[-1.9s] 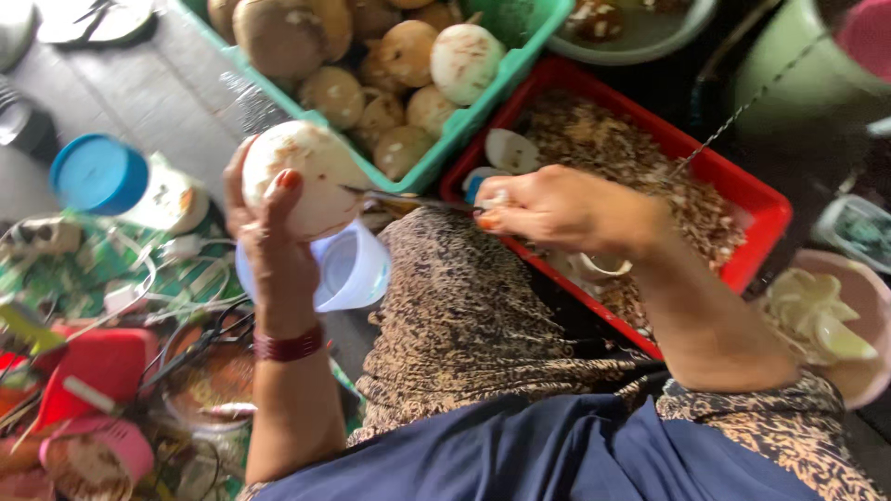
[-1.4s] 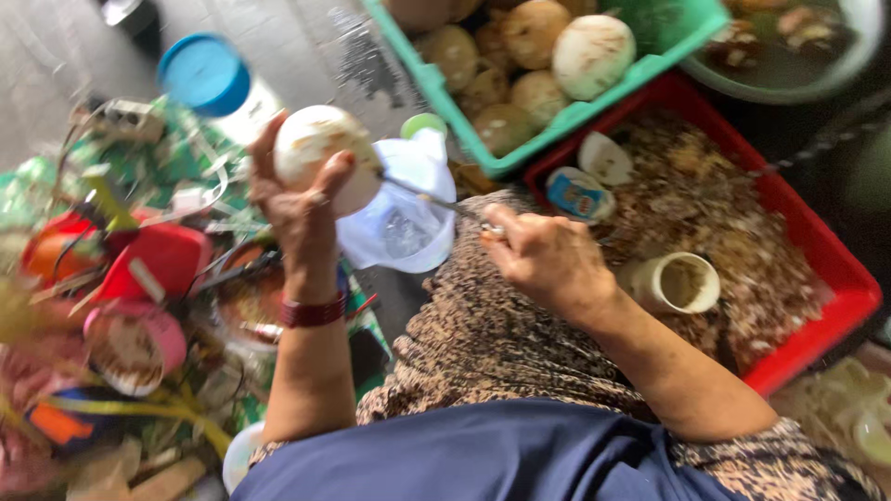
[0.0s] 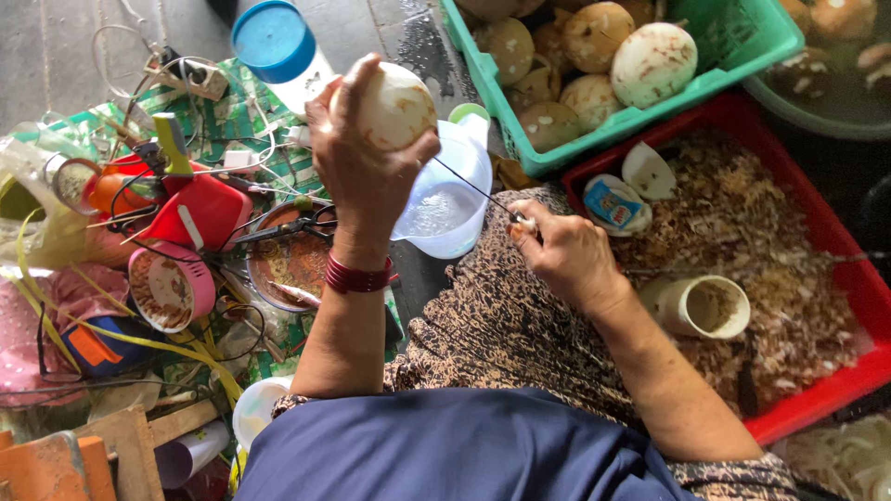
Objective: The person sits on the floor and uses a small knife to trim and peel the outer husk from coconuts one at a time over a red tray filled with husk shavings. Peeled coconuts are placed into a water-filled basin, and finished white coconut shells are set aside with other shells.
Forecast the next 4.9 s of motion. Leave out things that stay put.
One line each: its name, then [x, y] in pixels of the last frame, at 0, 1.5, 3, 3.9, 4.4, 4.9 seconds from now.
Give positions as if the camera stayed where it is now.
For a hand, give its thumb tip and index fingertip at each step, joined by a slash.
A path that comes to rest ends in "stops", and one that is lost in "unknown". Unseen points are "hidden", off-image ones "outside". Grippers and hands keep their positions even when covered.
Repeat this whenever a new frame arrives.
white peeled coconut: [386, 109] [693, 217] [696, 249] [693, 290] [713, 294] [683, 286]
long knife with wrapped handle: [483, 193] [713, 262] [740, 248] [784, 253] stops
left hand: [429, 136]/[372, 60] [674, 208]/[690, 197] [690, 286]/[701, 209] [694, 310]/[708, 259] [679, 259]/[714, 238] [662, 232]/[694, 254]
right hand: [519, 230]/[518, 209] [696, 316]/[683, 331] [720, 303]/[705, 312] [673, 323]/[727, 271] [788, 339]/[783, 283] [705, 311]/[728, 281]

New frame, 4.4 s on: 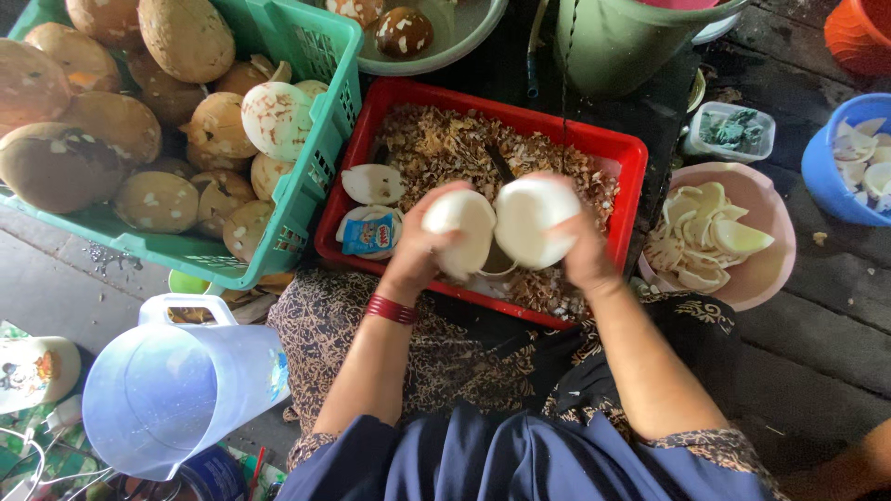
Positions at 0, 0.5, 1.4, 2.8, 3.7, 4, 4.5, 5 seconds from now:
white peeled coconut: [498, 227] [485, 232] [493, 222] [442, 26] [668, 137] [727, 186] [714, 217] [714, 217]
long knife with wrapped handle: [500, 163] [500, 163] [500, 163] [500, 163] [500, 163] [500, 163] [500, 163] [552, 171]
left hand: [448, 230]/[466, 186] [436, 208]/[474, 200] [436, 242]/[446, 224] [412, 68]/[400, 40] [507, 185]/[492, 150] [421, 188]/[413, 167] [416, 193]/[408, 178] [420, 198]/[415, 184]
right hand: [563, 217]/[532, 176] [508, 241]/[508, 202] [573, 210]/[535, 187] [471, 22]/outside [678, 140]/[651, 123] [748, 180]/[726, 165] [750, 166]/[743, 157] [595, 208]/[585, 203]

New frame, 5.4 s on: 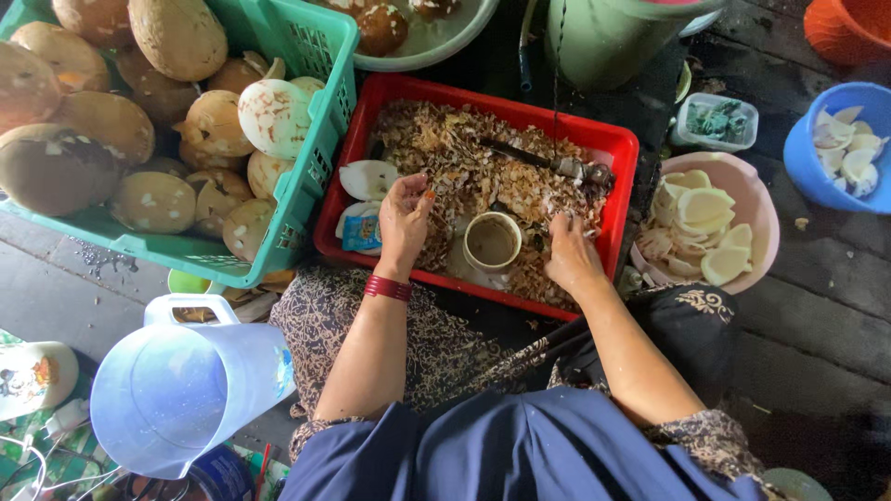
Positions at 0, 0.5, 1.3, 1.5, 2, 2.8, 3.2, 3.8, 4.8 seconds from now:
small black-handled peeling knife: [546, 234] [527, 214] [549, 213] [550, 208] [526, 194] [544, 181] [547, 192] [566, 186] [518, 201]
orange-brown coconut with white flecks: [338, 7] [338, 7] [355, 4] [363, 9] outside [456, 83] [500, 220] [490, 182] [414, 6]
left hand: [428, 197]/[421, 182] [417, 103]/[412, 81] [377, 21]/outside [381, 16]/outside outside [397, 64]/[450, 62] [515, 259]/[474, 186] [513, 213]/[471, 142] [361, 23]/outside
right hand: [558, 252]/[558, 218] [529, 241]/[526, 227] [547, 257]/[548, 242] [550, 254]/[550, 242] [524, 243]/[528, 224] [528, 205]/[524, 196] [541, 217]/[531, 196] [572, 207]/[557, 206] [525, 240]/[520, 221]

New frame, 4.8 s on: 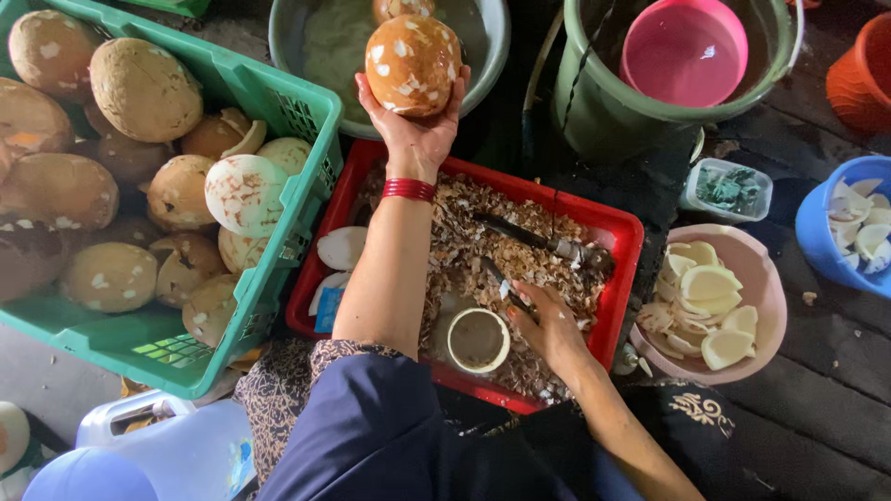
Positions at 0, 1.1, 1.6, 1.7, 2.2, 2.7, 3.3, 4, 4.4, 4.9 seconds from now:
long knife with wrapped handle: [546, 242] [543, 235] [533, 212] [516, 199] [473, 114] [448, 113] [431, 103] [423, 111] [430, 124] [519, 165]
small black-handled peeling knife: [508, 291] [514, 315] stops
orange-brown coconut with white flecks: [412, 65] [437, 199] [426, 147] [417, 129] [375, 23] [365, 28] [363, 19] [367, 20] [383, 30] [370, 46]
left hand: [355, 74]/[415, 48] [367, 188]/[431, 161] [380, 143]/[419, 120] [381, 123]/[404, 96] [381, 37]/outside [377, 36]/outside [388, 40]/outside [401, 54]/outside [409, 67]/outside [393, 56]/[348, 20]
right hand: [518, 305]/[514, 281] [578, 254]/[568, 223] [551, 251]/[548, 212] [548, 243]/[540, 204] [506, 157]/[497, 124] [487, 160]/[478, 130] [464, 151]/[461, 117] [451, 156]/[450, 126] [453, 160]/[457, 132] [538, 209]/[542, 182]

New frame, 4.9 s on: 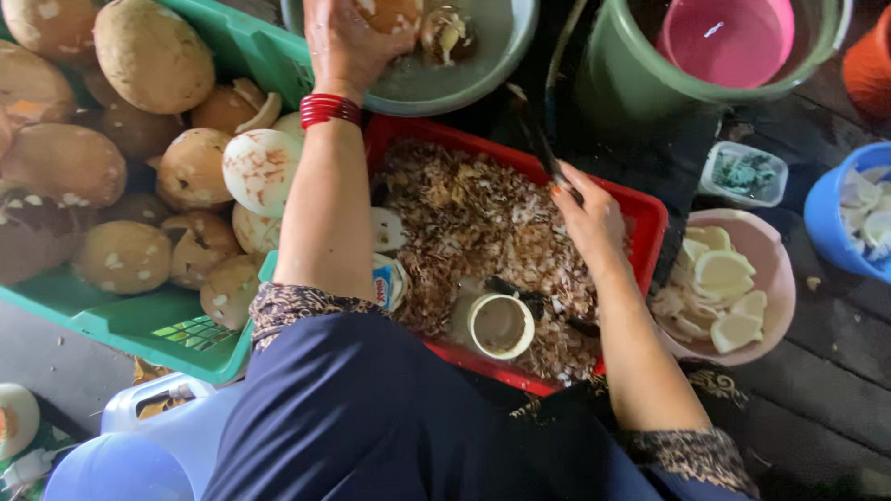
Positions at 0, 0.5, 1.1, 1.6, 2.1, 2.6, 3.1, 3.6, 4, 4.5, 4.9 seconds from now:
long knife with wrapped handle: [542, 145] [573, 196] [575, 210] stops
small black-handled peeling knife: [536, 302] [536, 302] [534, 285] [536, 268] [564, 256] [574, 244] [554, 271] [566, 263] [484, 328] [537, 293] [538, 272]
orange-brown coconut with white flecks: [386, 14] [389, 22] [380, 8] [291, 33] [183, 156] [291, 197] [502, 288] [505, 304] [497, 297] [502, 303] [509, 295]
left hand: [410, 25]/outside [406, 33]/[365, 4] [410, 12]/outside [214, 42]/[270, 0] [133, 191]/[174, 141] [304, 240]/[260, 168] [513, 328]/[474, 270] [518, 344]/[491, 265] [522, 332]/[490, 260] [523, 342]/[494, 269] [525, 330]/[497, 263]
right hand: [554, 191]/[560, 163] [587, 269]/[576, 257] [572, 314]/[577, 287] [557, 284]/[557, 270] [568, 285]/[558, 253] [577, 257]/[561, 241] [563, 278]/[541, 263] [567, 265]/[541, 255] [512, 315]/[509, 292] [527, 295]/[520, 275] [529, 292]/[522, 276]

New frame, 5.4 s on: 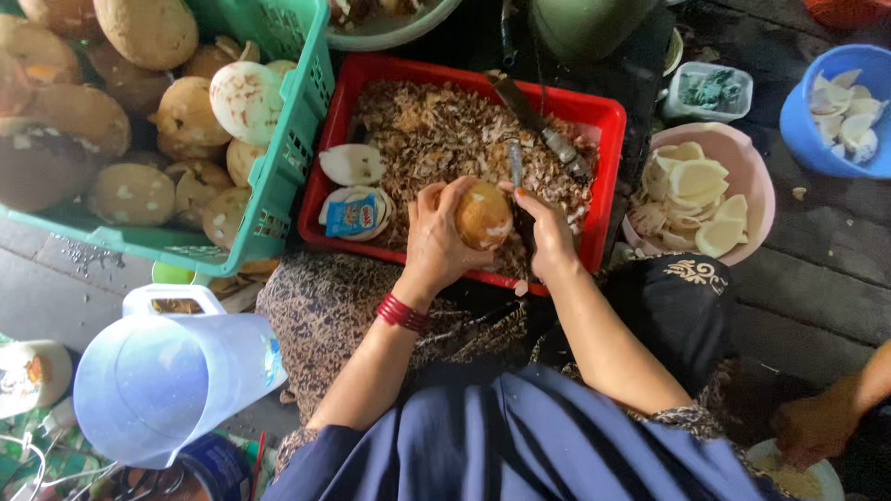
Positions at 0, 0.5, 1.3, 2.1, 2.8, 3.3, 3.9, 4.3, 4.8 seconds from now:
small black-handled peeling knife: [518, 181] [499, 191] [457, 220] [448, 224] [493, 179] [492, 176] [459, 235] [486, 224] [469, 228]
left hand: [493, 255]/[470, 184] [499, 241]/[468, 182] [500, 239]/[474, 184] [499, 247]/[482, 185] [497, 254]/[481, 187] [496, 260]/[481, 188] [501, 235]/[479, 172] [502, 246]/[482, 181] [497, 257]/[477, 183]
right hand: [517, 195]/[502, 190] [502, 197]/[497, 199] [491, 217]/[494, 210] [488, 213]/[490, 201] [494, 204]/[485, 198] [496, 199]/[487, 194] [485, 239]/[485, 222] [497, 214]/[492, 208] [494, 226]/[490, 211]

